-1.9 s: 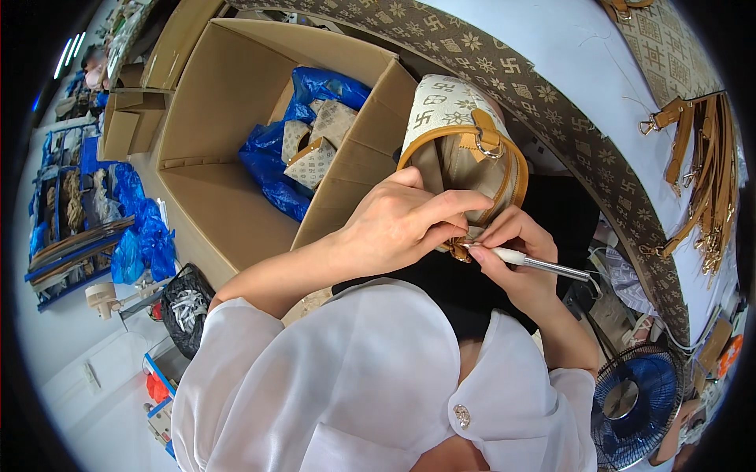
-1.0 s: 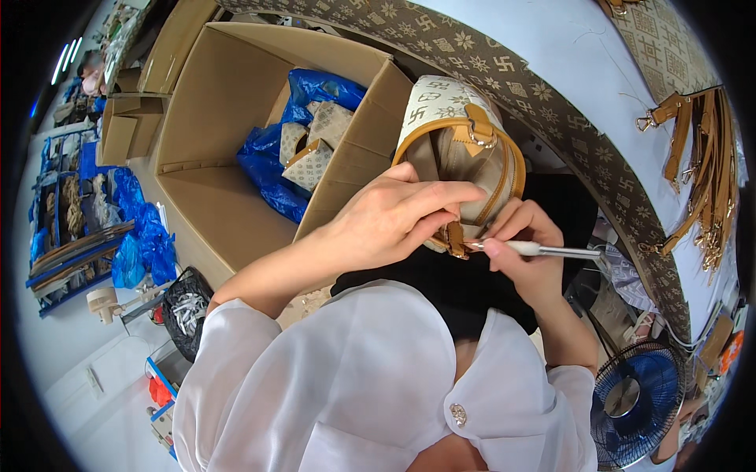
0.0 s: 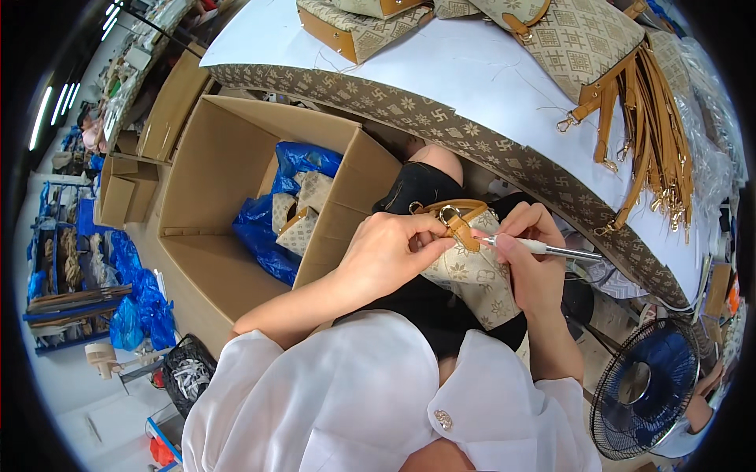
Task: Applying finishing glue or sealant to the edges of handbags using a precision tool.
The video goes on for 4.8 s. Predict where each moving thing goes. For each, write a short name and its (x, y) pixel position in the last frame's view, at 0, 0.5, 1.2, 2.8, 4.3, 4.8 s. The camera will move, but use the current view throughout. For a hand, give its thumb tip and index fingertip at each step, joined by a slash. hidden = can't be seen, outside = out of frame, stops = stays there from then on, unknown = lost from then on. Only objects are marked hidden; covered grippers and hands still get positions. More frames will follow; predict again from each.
white and silver corded pen tool: (546, 248) (527, 247) (514, 246) (508, 245) (540, 243) (528, 253)
left hand: (448, 245)/(442, 241) (434, 246)/(427, 237) (432, 238)/(433, 226) unknown
right hand: (501, 240)/(511, 238) (478, 241)/(489, 240) (461, 246)/(474, 240) (455, 248)/(468, 240) (499, 233)/(509, 237) (477, 245)/(492, 246)

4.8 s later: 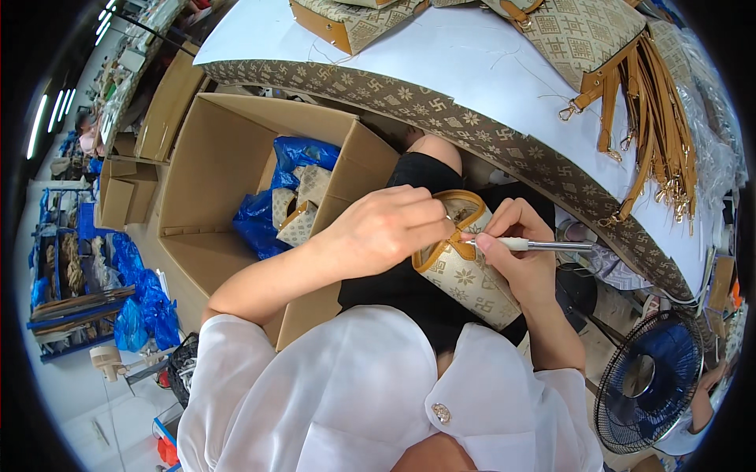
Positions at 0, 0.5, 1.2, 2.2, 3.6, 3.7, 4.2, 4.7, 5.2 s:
white and silver corded pen tool: (532, 245) (525, 246) (522, 246) (632, 270) (653, 314) (657, 335) (636, 296) (492, 230) (520, 225)
beige patterned handbag with tan trim: (468, 260) (467, 259) (464, 259) (283, 212) stops
beige patterned handbag with tan trim: hidden hidden hidden outside outside outside (431, 208) (422, 236) (432, 243)
left hand: (430, 236)/(447, 222) (447, 234)/(450, 224) (447, 234)/(449, 225) (231, 162)/(222, 154) outside outside (315, 176)/(322, 118) (395, 192)/(412, 137) (398, 204)/(415, 185)
right hand: (479, 237)/(494, 238) (472, 240)/(486, 241) (469, 239)/(483, 240) (617, 220)/(624, 227) (659, 284)/(669, 262) (667, 304)/(676, 280) (602, 255)/(640, 247) (461, 213)/(471, 213) (493, 207)/(501, 204)

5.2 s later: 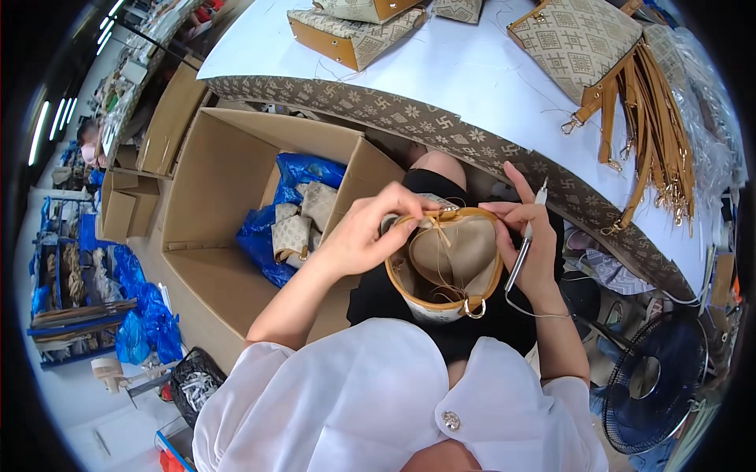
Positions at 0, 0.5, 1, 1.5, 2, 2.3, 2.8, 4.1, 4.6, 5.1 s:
white and silver corded pen tool: (527, 238) (511, 224) (529, 251) (524, 226) (521, 228) (520, 228) (519, 229) (454, 240) (477, 252) (493, 267)
beige patterned handbag with tan trim: (445, 260) (455, 256) (453, 253) (450, 255) (447, 255) (447, 255) (446, 256) (457, 220) (506, 257) (498, 235)
left hand: (409, 222)/(426, 203) (432, 222)/(439, 218) (430, 220)/(448, 215) (433, 226)/(450, 223) (432, 226)/(450, 225) (433, 227)/(450, 225) (431, 229)/(449, 227) (380, 215)/(378, 196) (423, 225)/(421, 198) (423, 232)/(438, 213)
right hand: (501, 222)/(508, 219) (474, 208)/(495, 207) (492, 242)/(486, 233) (477, 218)/(477, 216) (469, 218)/(479, 216) (471, 219)/(480, 217) (469, 220)/(479, 218) (435, 239)/(440, 233) (457, 253)/(467, 245) (456, 243)/(459, 213)

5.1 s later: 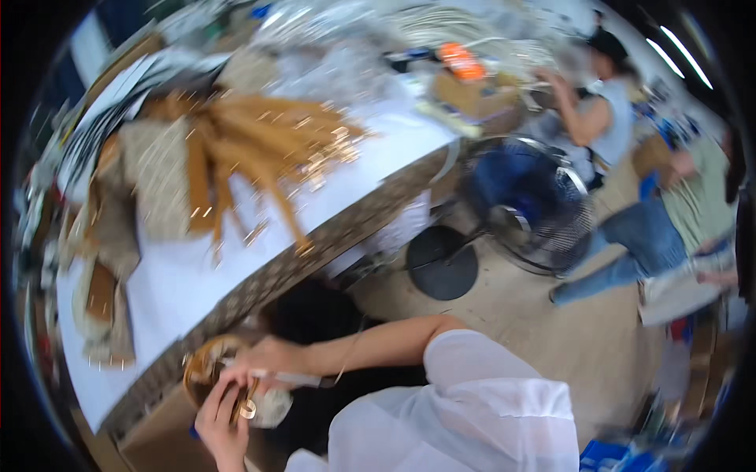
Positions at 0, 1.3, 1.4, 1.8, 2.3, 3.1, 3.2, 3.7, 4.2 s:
white and silver corded pen tool: (289, 378) (283, 381) (296, 374) (302, 375) (284, 354) (309, 367) (308, 368) (306, 371) (292, 354)
left hand: (246, 403)/(236, 388) (250, 402)/(244, 406) (265, 400)/(255, 403) (267, 412)/(254, 396) (272, 404)/(267, 396) (276, 404)/(269, 398) (276, 405)/(269, 397) (278, 405)/(271, 398) (268, 403)/(260, 390)
right hand: (252, 396)/(232, 382) (264, 387)/(264, 381) (277, 382)/(276, 383) (289, 384)/(284, 387) (277, 365)/(268, 364) (292, 388)/(290, 384) (292, 389)/(289, 384) (290, 391)/(287, 385) (283, 379)/(286, 368)

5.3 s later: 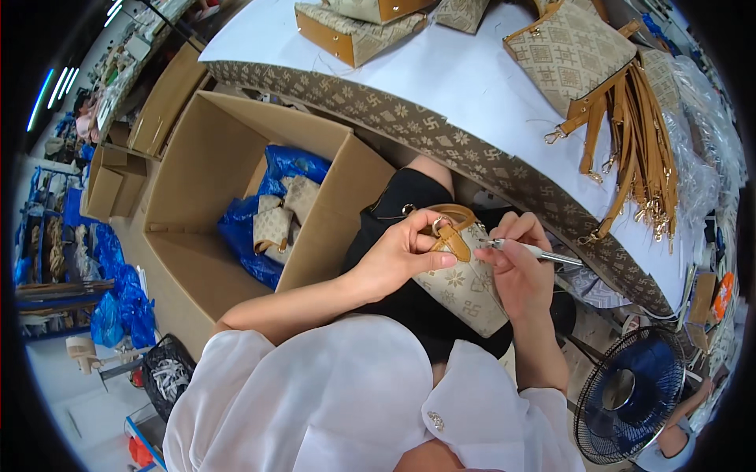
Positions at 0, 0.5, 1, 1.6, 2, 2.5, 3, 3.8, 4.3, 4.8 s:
white and silver corded pen tool: (537, 253) (524, 270) (515, 280) (509, 284) (510, 284) (511, 283) (512, 283) (676, 269) (558, 265) (527, 262)
beige patterned handbag with tan trim: (461, 271) (460, 272) (458, 272) (456, 271) (456, 272) (456, 271) (456, 271) (469, 255) (467, 267) (457, 265)
left hand: (451, 257)/(459, 231) (435, 250)/(435, 237) (453, 237)/(451, 228) (458, 244)/(455, 233) (458, 246)/(456, 236) (459, 247)/(458, 237) (461, 248)/(461, 238) (410, 252)/(417, 234) (474, 224)/(473, 249) (430, 246)/(450, 235)
right hand: (507, 242)/(516, 241) (478, 259)/(489, 256) (469, 266)/(478, 264) (463, 271)/(474, 264) (463, 271)/(475, 264) (466, 271)/(477, 265) (466, 272)/(477, 266) (677, 259)/(678, 254) (533, 252)/(539, 254) (489, 247)/(498, 252)

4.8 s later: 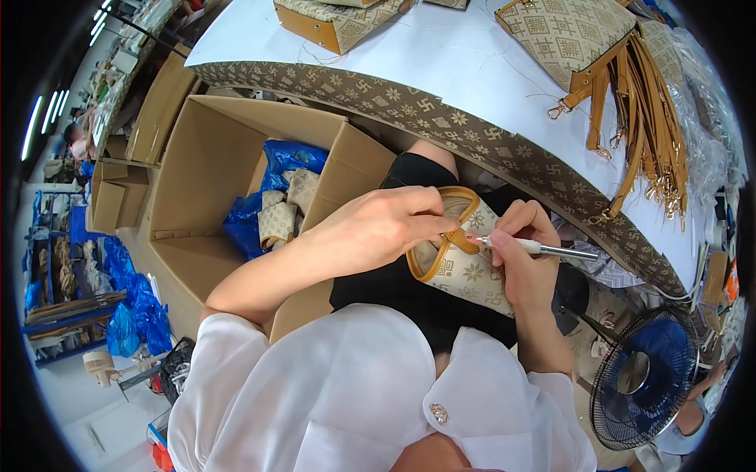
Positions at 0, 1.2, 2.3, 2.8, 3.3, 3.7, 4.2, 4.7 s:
white and silver corded pen tool: (537, 248) (525, 262) (631, 267) (636, 301) (656, 325) (531, 222) (500, 221) (533, 235)
beige patterned handbag with tan trim: (464, 251) (464, 255) (270, 223) stops
beige patterned handbag with tan trim: outside outside outside outside (473, 55) (455, 235) (422, 239) (421, 240)
left hand: (433, 235)/(454, 222) (446, 242)/(450, 231) (281, 134)/(277, 127) outside (215, 62)/(227, 57) (418, 203)/(429, 177) (392, 205)/(417, 199) (432, 212)/(435, 200)
right hand: (496, 233)/(507, 238) (471, 248)/(485, 251) (618, 224)/(620, 235) (632, 255)/(633, 263) (667, 300)/(669, 272) (480, 199)/(508, 189) (465, 204)/(479, 196) (512, 205)/(516, 194)

